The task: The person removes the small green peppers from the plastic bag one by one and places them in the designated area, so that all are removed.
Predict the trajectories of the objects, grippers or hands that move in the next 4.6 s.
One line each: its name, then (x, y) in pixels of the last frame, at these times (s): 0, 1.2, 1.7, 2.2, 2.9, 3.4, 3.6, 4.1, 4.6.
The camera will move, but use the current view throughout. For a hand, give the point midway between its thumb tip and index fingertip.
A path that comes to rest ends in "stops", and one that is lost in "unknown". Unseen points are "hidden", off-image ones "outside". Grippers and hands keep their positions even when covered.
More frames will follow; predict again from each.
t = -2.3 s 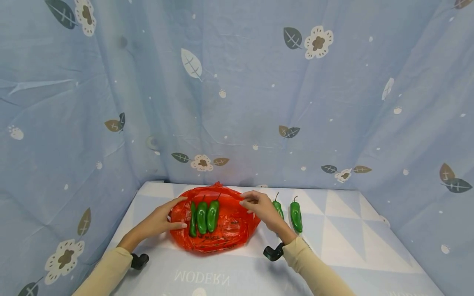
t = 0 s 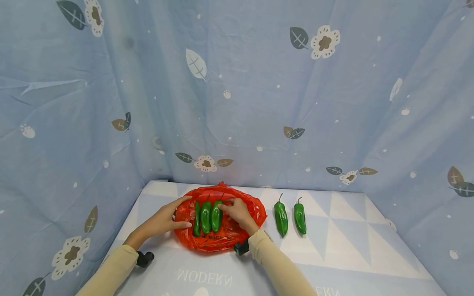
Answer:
small green pepper: (216, 216) (218, 221) (220, 219) (222, 220) (227, 227) (230, 222) (233, 221) (245, 218) (256, 214)
right hand: (217, 206) (214, 211) (216, 209) (217, 209) (222, 212) (225, 207) (227, 206) (240, 202) (251, 199)

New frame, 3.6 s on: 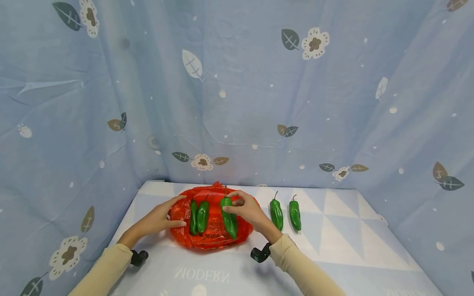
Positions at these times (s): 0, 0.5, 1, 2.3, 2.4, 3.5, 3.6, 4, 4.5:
small green pepper: (230, 218) (241, 214) (252, 211) (281, 212) (284, 213) (308, 216) (309, 216) (315, 218) (315, 218)
right hand: (223, 204) (236, 200) (247, 196) (276, 198) (279, 198) (306, 200) (308, 200) (314, 201) (313, 202)

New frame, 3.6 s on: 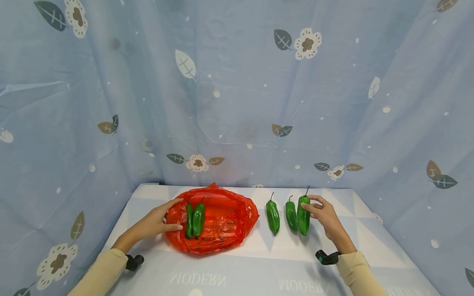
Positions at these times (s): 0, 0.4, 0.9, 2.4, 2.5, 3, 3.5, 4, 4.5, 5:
right hand: (303, 201) (309, 202) (309, 202) (303, 207) (304, 207) (307, 205) (300, 199) (286, 197) (272, 197) (260, 199)

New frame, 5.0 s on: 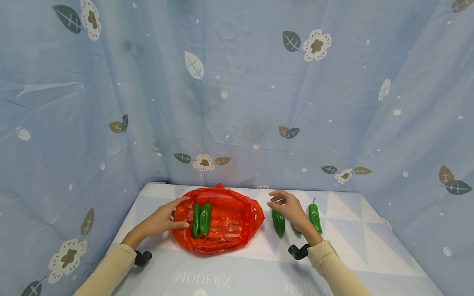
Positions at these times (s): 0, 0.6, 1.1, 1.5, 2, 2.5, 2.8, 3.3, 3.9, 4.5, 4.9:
right hand: (266, 200) (255, 203) (245, 203) (237, 205) (227, 209) (221, 211) (218, 210) (214, 208) (209, 204) (206, 206) (203, 209)

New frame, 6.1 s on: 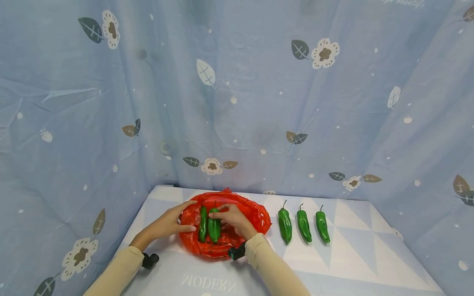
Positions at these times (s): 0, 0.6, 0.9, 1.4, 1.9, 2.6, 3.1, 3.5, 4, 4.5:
small green pepper: (214, 225) (221, 226) (222, 227) (225, 231) (228, 229) (239, 225) (246, 223) (252, 222) (259, 221) (268, 222)
right hand: (211, 214) (216, 213) (218, 214) (219, 216) (223, 214) (233, 209) (241, 207) (246, 205) (254, 206) (263, 206)

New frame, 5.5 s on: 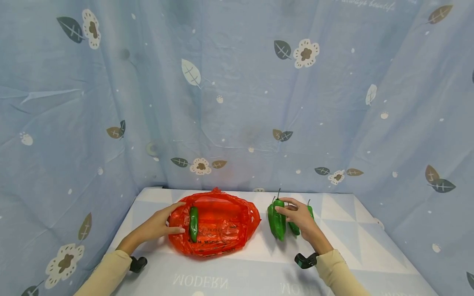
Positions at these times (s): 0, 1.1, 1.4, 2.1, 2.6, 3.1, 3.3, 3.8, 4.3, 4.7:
small green pepper: (279, 220) (299, 223) (305, 223) (319, 224) (324, 224) (325, 223) stops
right hand: (276, 204) (298, 207) (305, 208) (317, 209) (322, 209) stops

